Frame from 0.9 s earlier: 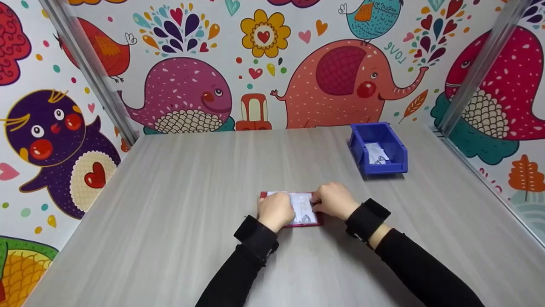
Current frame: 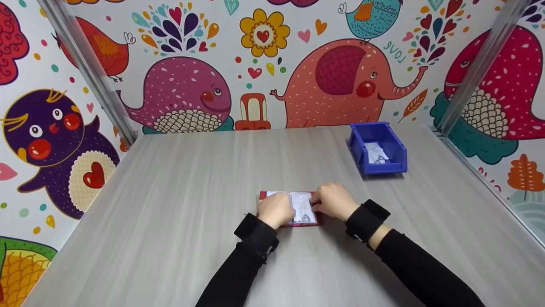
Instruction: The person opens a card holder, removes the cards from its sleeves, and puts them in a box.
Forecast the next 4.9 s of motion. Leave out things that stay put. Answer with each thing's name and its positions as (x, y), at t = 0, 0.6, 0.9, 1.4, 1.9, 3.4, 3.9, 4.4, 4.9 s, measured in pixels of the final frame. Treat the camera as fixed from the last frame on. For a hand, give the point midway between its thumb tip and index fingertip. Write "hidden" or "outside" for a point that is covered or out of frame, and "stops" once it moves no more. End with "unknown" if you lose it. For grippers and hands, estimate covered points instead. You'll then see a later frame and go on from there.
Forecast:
white printed card: (302, 208) (303, 207) (303, 208) (301, 208) (295, 206) (286, 204) (285, 196) (290, 188) (294, 188)
left hand: (288, 215) (290, 215) (290, 215) (289, 214) (282, 214) (271, 212) (268, 205) (274, 200) (280, 203)

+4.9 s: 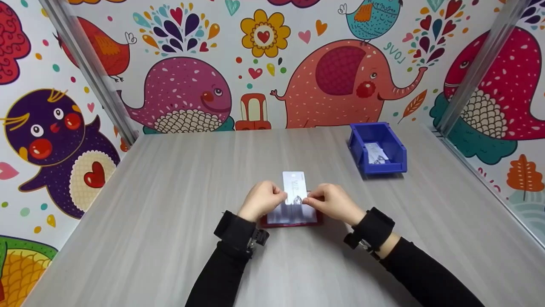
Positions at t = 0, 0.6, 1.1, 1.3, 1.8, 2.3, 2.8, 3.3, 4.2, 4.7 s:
white printed card: (295, 188) (297, 186) (308, 176) (323, 170) (366, 152) (385, 145) (384, 146) (380, 146) (374, 151) (374, 151)
left hand: (280, 202) (283, 202) (279, 200) (271, 202) (263, 208) (264, 211) stops
right hand: (304, 207) (307, 205) (321, 195) (336, 186) (377, 169) (395, 160) (393, 160) (389, 159) (384, 159) (364, 166)

